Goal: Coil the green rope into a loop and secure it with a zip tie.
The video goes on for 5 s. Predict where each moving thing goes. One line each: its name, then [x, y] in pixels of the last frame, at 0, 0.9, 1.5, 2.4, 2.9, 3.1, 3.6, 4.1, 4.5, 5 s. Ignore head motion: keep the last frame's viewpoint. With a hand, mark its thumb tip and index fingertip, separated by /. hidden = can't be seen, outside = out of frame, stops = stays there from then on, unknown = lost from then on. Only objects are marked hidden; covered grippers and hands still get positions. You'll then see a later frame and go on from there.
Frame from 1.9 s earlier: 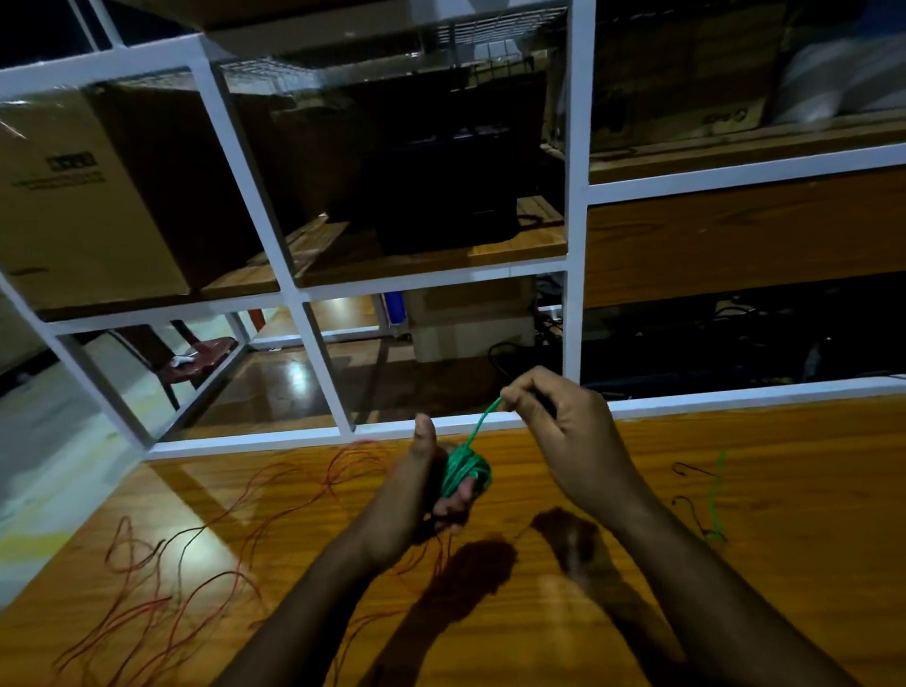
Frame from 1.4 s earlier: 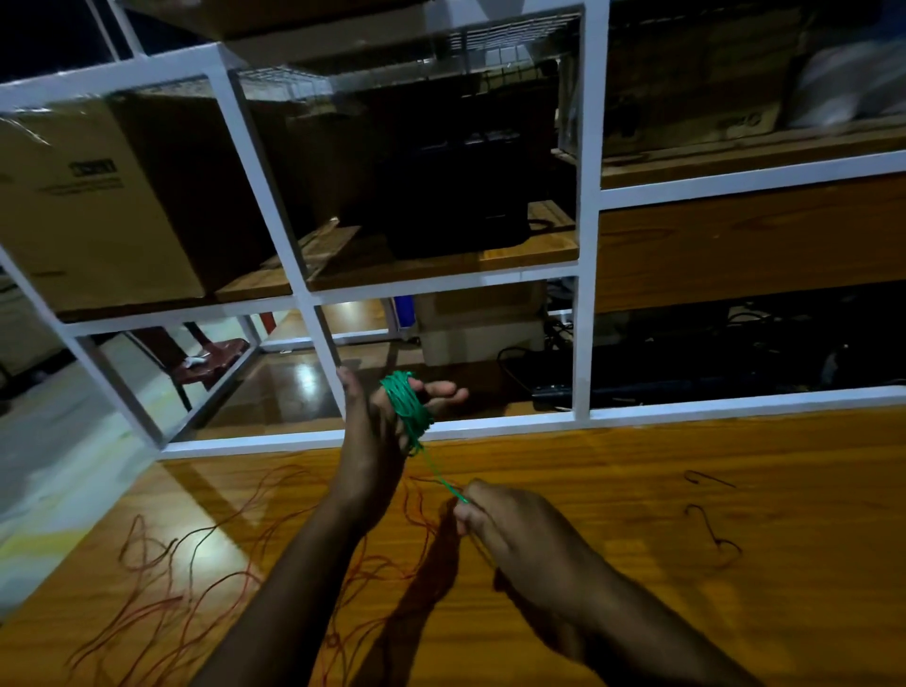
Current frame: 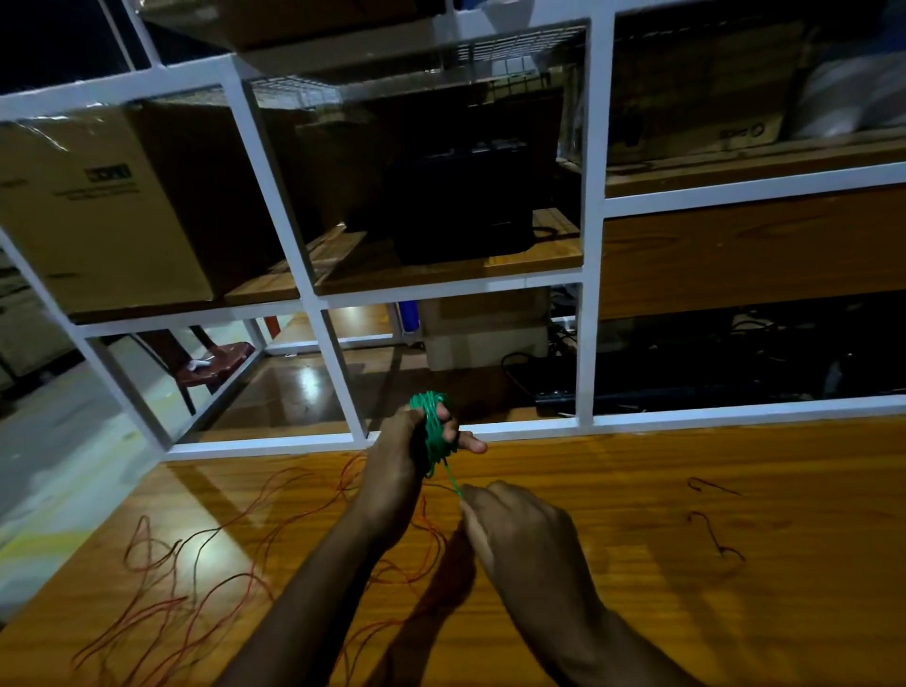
green rope: [432, 429] [470, 470] [474, 488] [479, 491] [476, 477] [474, 467] [502, 500] [519, 505] [556, 511] [612, 529]
left hand: [412, 406]/[450, 417] [458, 442]/[460, 489] [444, 423]/[477, 489] [471, 469]/[479, 481] [460, 458]/[473, 460] [459, 456]/[465, 453] [522, 538]/[501, 486] [520, 492]/[521, 501] [557, 497]/[559, 499] [598, 515]/[607, 515]
right hand: [455, 522]/[451, 507] [489, 448]/[468, 412] [483, 474]/[473, 427] [520, 471]/[502, 449] [519, 474]/[505, 471] [493, 465]/[497, 449] [519, 477]/[506, 448] [525, 485]/[516, 448] [559, 497]/[551, 473] [608, 520]/[613, 478]

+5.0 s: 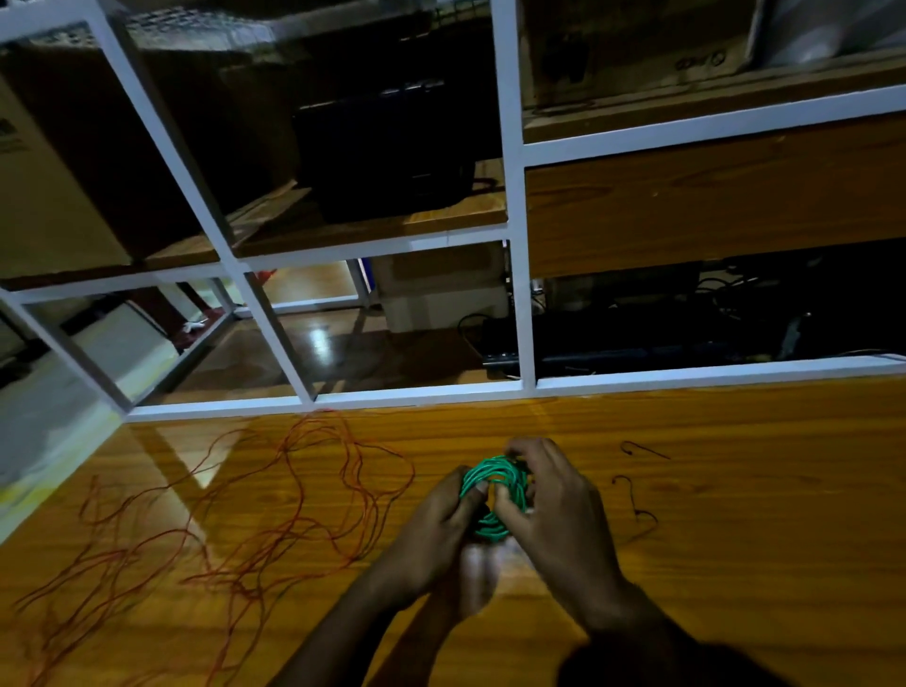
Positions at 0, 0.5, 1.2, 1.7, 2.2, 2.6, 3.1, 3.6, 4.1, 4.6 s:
green rope: [495, 496] [484, 499] [444, 510] [480, 541] [570, 524] [588, 522] [557, 509] [510, 483] [474, 487] [474, 481]
black zip tie: [647, 516] [647, 516] [647, 516] [647, 516] [647, 514] [648, 513] [648, 506] [554, 489] [502, 487] [497, 492]
left hand: [482, 482]/[497, 482] [485, 487]/[495, 486] [447, 499]/[456, 498] [474, 517]/[491, 534] [564, 511]/[579, 514] [585, 513]/[581, 508] [551, 502]/[551, 496] [498, 478]/[507, 484] [463, 478]/[474, 489] [463, 472]/[477, 478]
right hand: [494, 487]/[500, 446] [502, 490]/[495, 465] [471, 496]/[459, 465] [502, 522]/[491, 493] [592, 492]/[579, 476] [649, 515]/[645, 503] [648, 487]/[642, 486] [571, 494]/[568, 483] [512, 494]/[511, 485] [512, 497]/[510, 485]

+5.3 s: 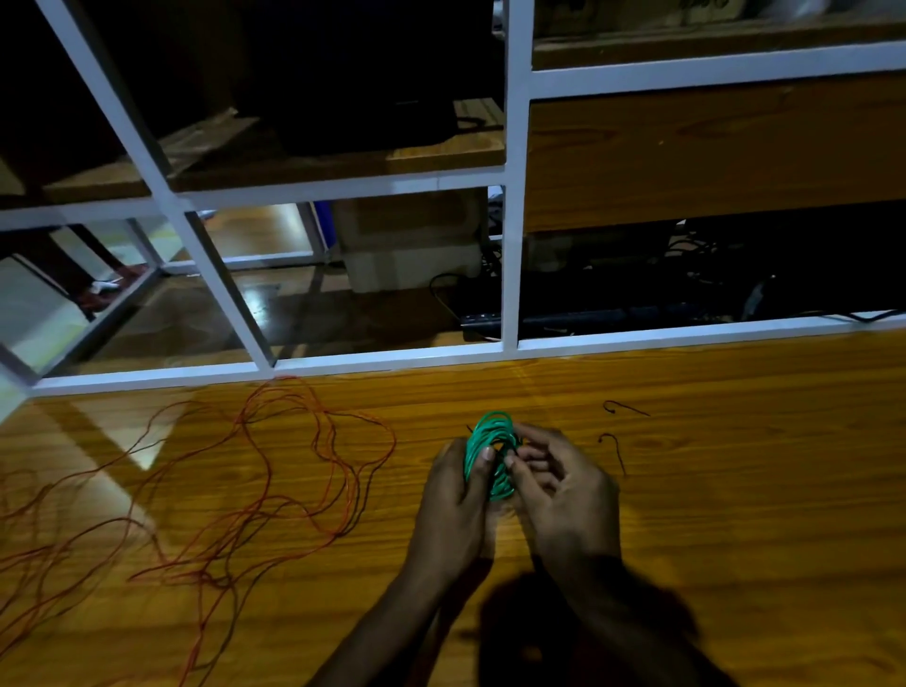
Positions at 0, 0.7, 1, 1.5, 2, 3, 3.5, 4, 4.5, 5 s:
green rope: [493, 452] [489, 447] [489, 452] [491, 457] [494, 464] [491, 478] [490, 455] [485, 442] stops
black zip tie: [508, 450] [498, 441] [501, 435] [492, 415] [495, 421] [485, 425] [483, 418] [486, 410] [490, 406] [497, 406]
left hand: [488, 444]/[497, 447] [486, 442]/[489, 433] [485, 447]/[487, 440] [493, 449]/[500, 439] [500, 456]/[503, 442] [485, 436]/[486, 431] [476, 422]/[475, 417] [471, 411]/[475, 408] stops
right hand: [508, 462]/[518, 420] [500, 454]/[510, 433] [511, 439]/[508, 428] [497, 424]/[498, 417] [497, 428]/[498, 427] [492, 430]/[495, 422] [494, 425]/[507, 417] [503, 416]/[509, 403] [498, 421]/[507, 405] [507, 418]/[511, 403]

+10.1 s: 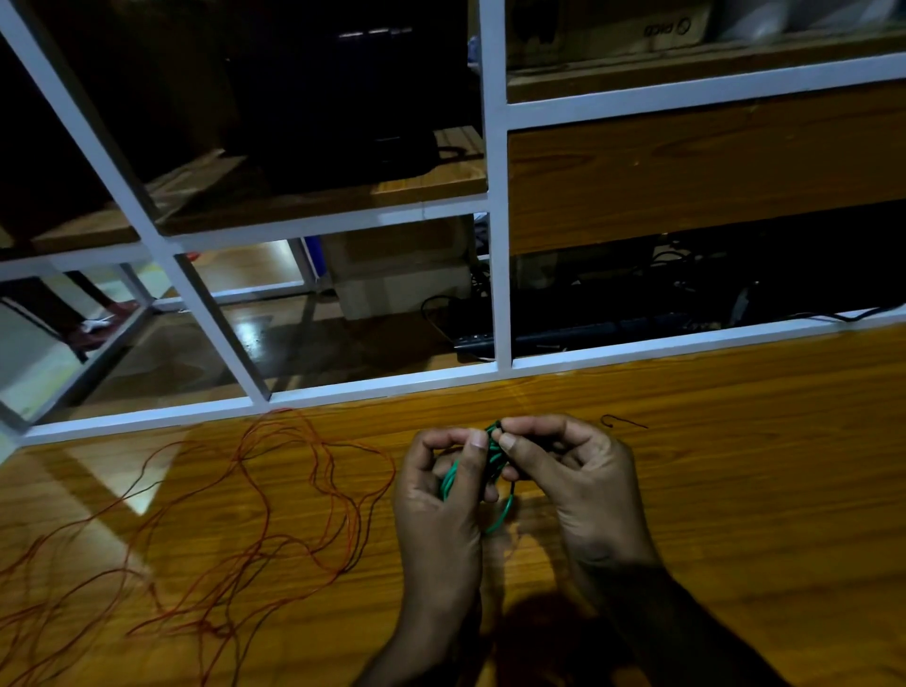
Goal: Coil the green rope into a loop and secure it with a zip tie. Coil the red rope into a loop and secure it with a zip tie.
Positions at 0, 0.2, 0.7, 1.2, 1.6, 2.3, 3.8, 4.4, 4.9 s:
green rope: [478, 473] [478, 476] [477, 482] [474, 490] [467, 476] [480, 486] [476, 467] [495, 422] [490, 399]
black zip tie: [493, 432] [490, 434] [488, 437] [489, 439] [494, 440] [510, 445] [479, 427] [498, 396] [493, 379]
left hand: [480, 440]/[481, 440] [483, 441]/[479, 442] [476, 446]/[474, 448] [490, 450]/[480, 453] [475, 455]/[474, 433] [498, 467]/[495, 450] [483, 450]/[480, 445] [487, 418]/[491, 425] [476, 400]/[478, 413]
right hand: [499, 442]/[501, 430] [495, 447]/[500, 436] [492, 444]/[493, 435] [495, 440]/[497, 436] [502, 443]/[499, 443] [518, 417]/[507, 430] [489, 454]/[489, 449] [503, 411]/[506, 408] [499, 400]/[508, 390]

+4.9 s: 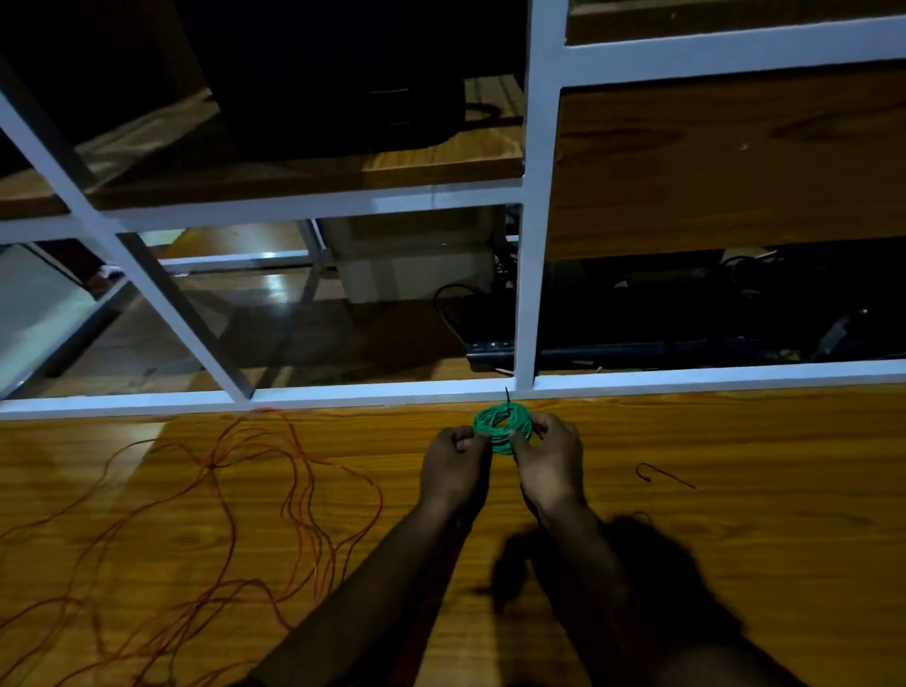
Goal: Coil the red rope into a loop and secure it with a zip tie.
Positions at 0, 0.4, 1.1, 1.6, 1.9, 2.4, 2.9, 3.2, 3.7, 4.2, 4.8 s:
red rope: [219, 569] [219, 569] [219, 569] [98, 605] [85, 607] [79, 626] [120, 640] [203, 559] [192, 599] [193, 649] [175, 576]
left hand: [485, 433]/[485, 451] [413, 490]/[410, 475] [174, 657]/[182, 634] [196, 638]/[171, 568] [114, 563]/[128, 586] outside/[27, 446] [94, 534]/[61, 571] [26, 524]/outside [140, 474]/[175, 527] [208, 647]/[195, 521] outside
right hand: [513, 431]/[526, 417] [429, 489]/[420, 492] [307, 591]/[284, 589] [265, 581]/[250, 572] [275, 574]/[268, 535] [27, 585]/[74, 477] [261, 527]/[266, 536] [435, 507]/[440, 528] [372, 604]/[401, 483] [249, 567]/[220, 511] [395, 512]/[375, 525]

